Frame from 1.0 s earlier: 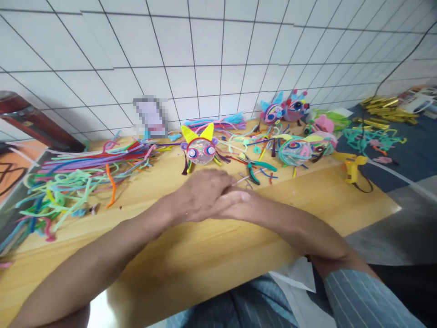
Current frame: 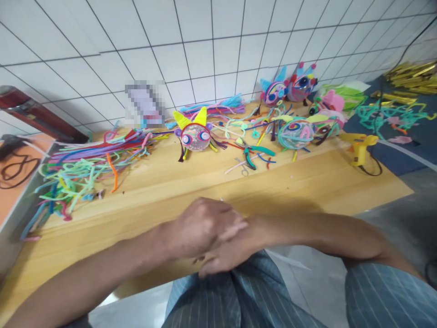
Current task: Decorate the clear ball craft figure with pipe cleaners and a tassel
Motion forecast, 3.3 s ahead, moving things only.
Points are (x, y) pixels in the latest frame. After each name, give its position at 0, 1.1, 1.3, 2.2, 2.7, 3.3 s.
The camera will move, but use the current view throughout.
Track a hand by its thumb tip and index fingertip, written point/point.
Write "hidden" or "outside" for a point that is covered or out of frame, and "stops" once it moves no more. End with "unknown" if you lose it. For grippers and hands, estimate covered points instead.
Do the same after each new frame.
left hand: (238, 228)/(238, 234) (229, 186)/(224, 183) (231, 199)/(216, 195) (214, 191)/(212, 194) (172, 146)/(173, 145) (167, 147)/(169, 150)

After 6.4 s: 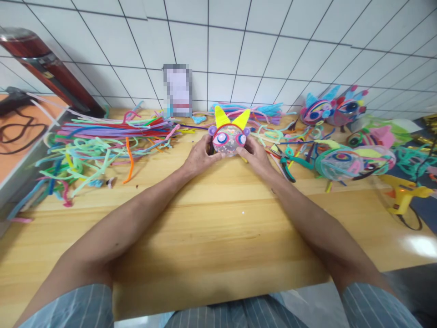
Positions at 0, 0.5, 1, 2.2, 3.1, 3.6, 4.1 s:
right hand: (235, 148)/(235, 138) (236, 147)/(235, 138) (235, 148)/(235, 137) (247, 140)/(247, 134) (236, 148)/(243, 134) (241, 146)/(236, 148) (281, 198)/(278, 190)

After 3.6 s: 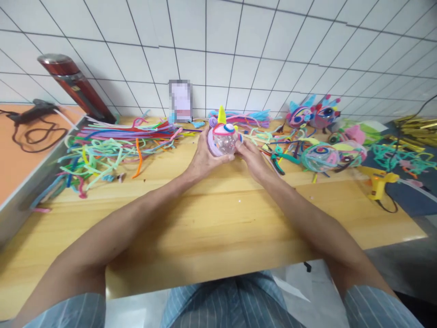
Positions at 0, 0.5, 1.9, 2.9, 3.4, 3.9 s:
clear ball figure with yellow ears: (223, 139) hidden (227, 182) (227, 177) (219, 176) (218, 176)
right hand: (234, 140)/(231, 145) (273, 188)/(270, 182) (273, 175)/(270, 173) (275, 176)/(274, 169) (288, 174)/(290, 167) (302, 165)/(325, 147)

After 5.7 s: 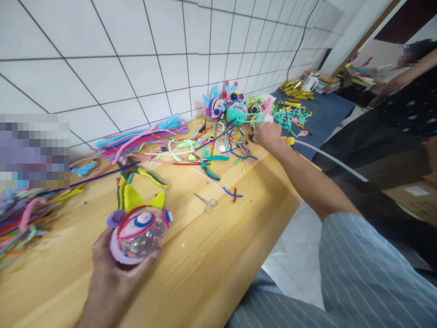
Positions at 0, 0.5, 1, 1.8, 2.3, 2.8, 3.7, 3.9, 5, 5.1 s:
clear ball figure with yellow ears: (140, 233) (142, 230) (142, 225) (141, 223) (126, 223) (123, 222) (137, 225) stops
yellow utility knife: hidden hidden (214, 189) (162, 216) (205, 198) (193, 207) (172, 223) (171, 223) (161, 222) (171, 208)
left hand: (157, 244)/(134, 221) (158, 242)/(122, 220) (162, 241)/(120, 214) (161, 246)/(121, 210) (126, 249)/(114, 212) (125, 249)/(114, 211) (156, 247)/(121, 210) (157, 249)/(121, 210) (156, 244)/(120, 212) (156, 243)/(120, 212)

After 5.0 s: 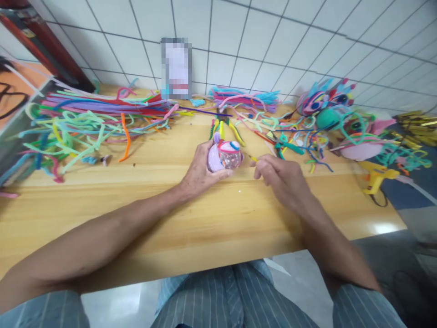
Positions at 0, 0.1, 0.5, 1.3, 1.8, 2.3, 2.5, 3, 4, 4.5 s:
yellow utility knife: (255, 159) (271, 154) (353, 168) (338, 177) stops
left hand: (232, 175)/(217, 140) (231, 175)/(216, 141) (225, 167)/(214, 142) (232, 182)/(217, 142) (231, 179)/(216, 143) (232, 178)/(214, 147) (230, 176)/(212, 145) (228, 175)/(212, 146) (226, 176)/(208, 149) (231, 179)/(216, 149)
right hand: (256, 159)/(254, 175) (274, 153)/(270, 175) (345, 161)/(336, 165) (233, 171)/(226, 174) (314, 176)/(310, 175) (287, 152)/(285, 152) (282, 145)/(283, 141) (293, 145)/(291, 147) (296, 146)/(291, 149) unknown

